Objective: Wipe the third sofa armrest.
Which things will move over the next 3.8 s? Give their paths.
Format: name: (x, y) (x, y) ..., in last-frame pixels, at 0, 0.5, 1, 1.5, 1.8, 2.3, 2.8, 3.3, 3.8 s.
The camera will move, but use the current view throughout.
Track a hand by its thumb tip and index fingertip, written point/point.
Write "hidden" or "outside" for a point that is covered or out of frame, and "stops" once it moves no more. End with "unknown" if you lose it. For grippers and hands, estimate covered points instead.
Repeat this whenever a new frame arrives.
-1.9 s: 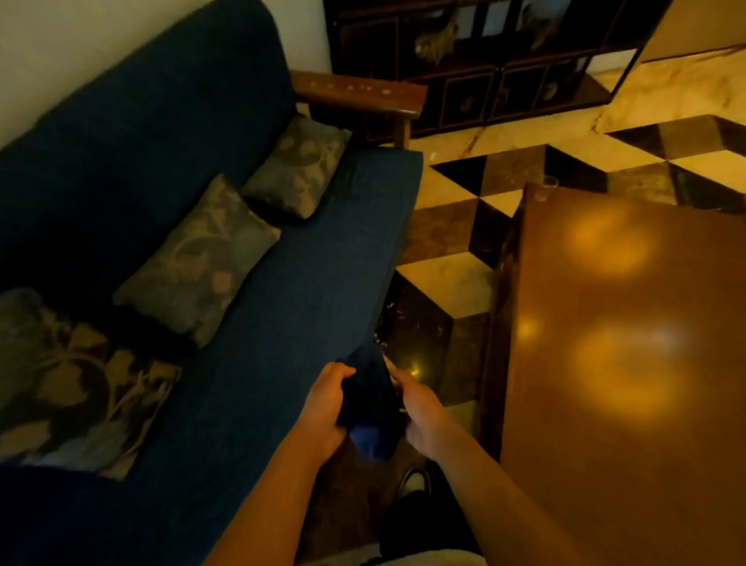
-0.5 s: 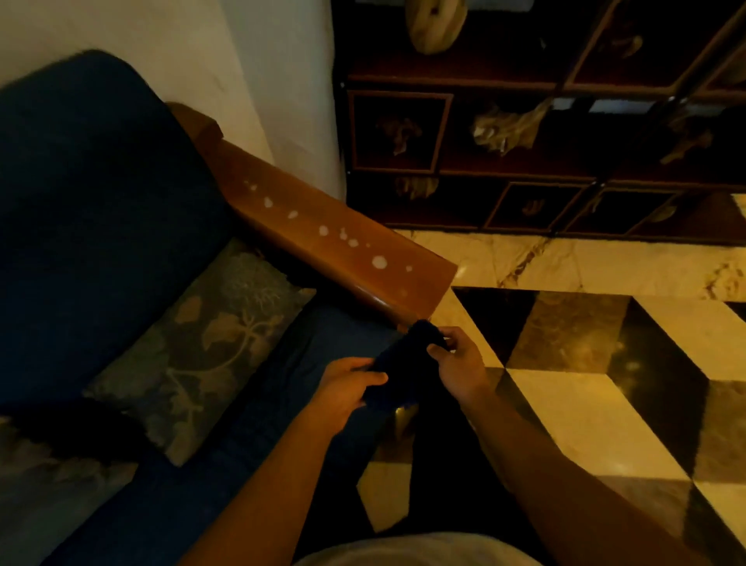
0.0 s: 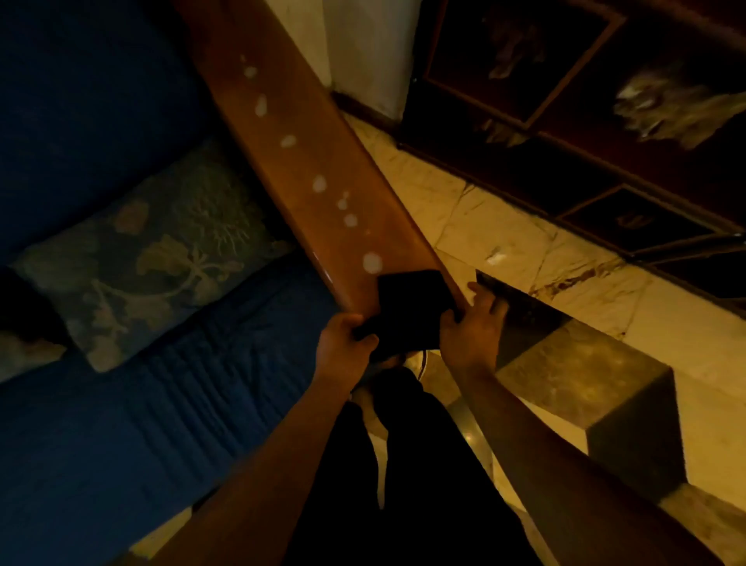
dark blue cloth: (410, 312) (385, 304) (365, 289) (385, 197) (422, 278) (348, 174) (360, 238) (271, 138) (299, 126)
left hand: (373, 336)/(365, 323) (338, 320)/(350, 323) (295, 271)/(329, 284) (279, 227)/(304, 237) (264, 206)/(284, 219) (258, 213)/(298, 222) (258, 215)/(298, 225) (219, 178)/(258, 183) (219, 159)/(258, 162)
right hand: (449, 309)/(465, 288) (349, 338)/(337, 294) (342, 320)/(333, 269) (362, 175)/(373, 178) (405, 285)/(424, 238) (321, 151)/(359, 132) (319, 288)/(330, 223) (243, 152)/(241, 108) (253, 167)/(267, 109)

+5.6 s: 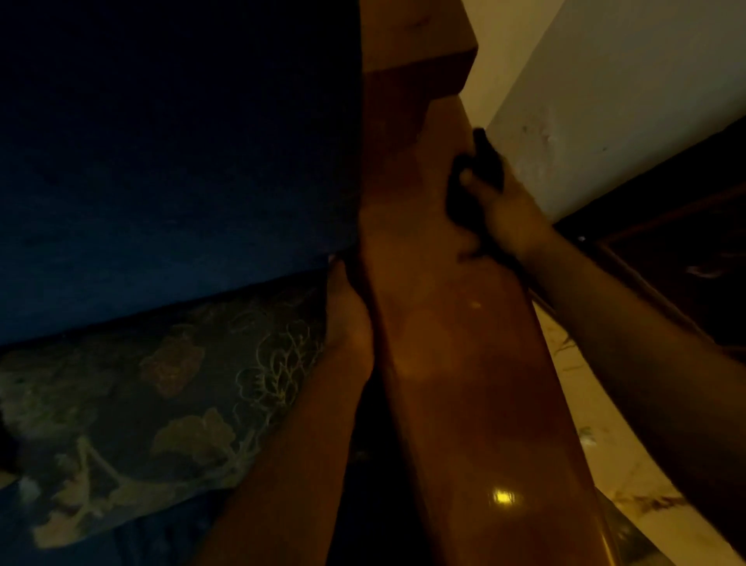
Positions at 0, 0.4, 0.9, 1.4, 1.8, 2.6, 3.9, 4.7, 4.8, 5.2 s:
dark blue cloth: (476, 196) (415, 199) (481, 530) outside outside outside hidden hidden hidden hidden
left hand: (342, 252)/(369, 256) (324, 333)/(382, 339) (365, 461)/(411, 447) outside outside outside unknown
right hand: (457, 169)/(474, 133) (333, 252)/(374, 163) outside/(413, 470) outside outside/(576, 546) outside unknown

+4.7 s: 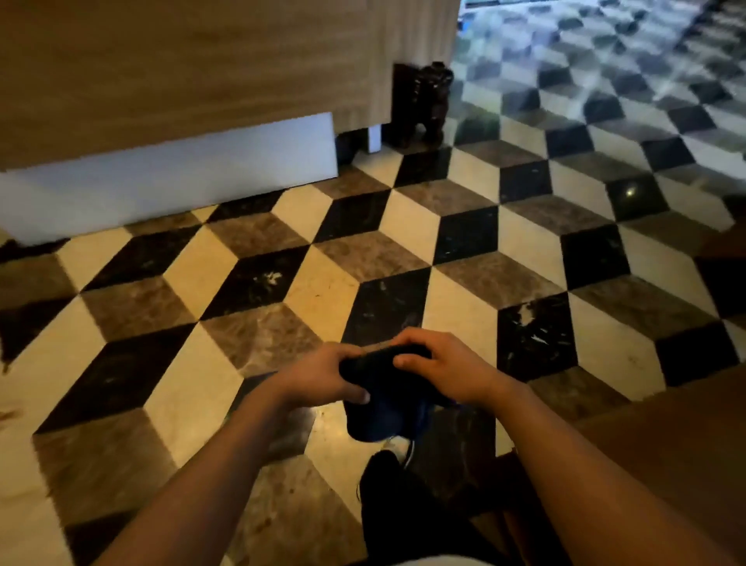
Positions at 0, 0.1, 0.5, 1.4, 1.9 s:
dark blue cloth: (386, 394) (425, 320) (562, 245) outside outside
left hand: (370, 387)/(373, 368) (404, 322)/(404, 311) (549, 233)/(556, 226) outside outside
right hand: (404, 346)/(396, 342) (444, 295)/(439, 290) (588, 251)/(598, 237) outside outside

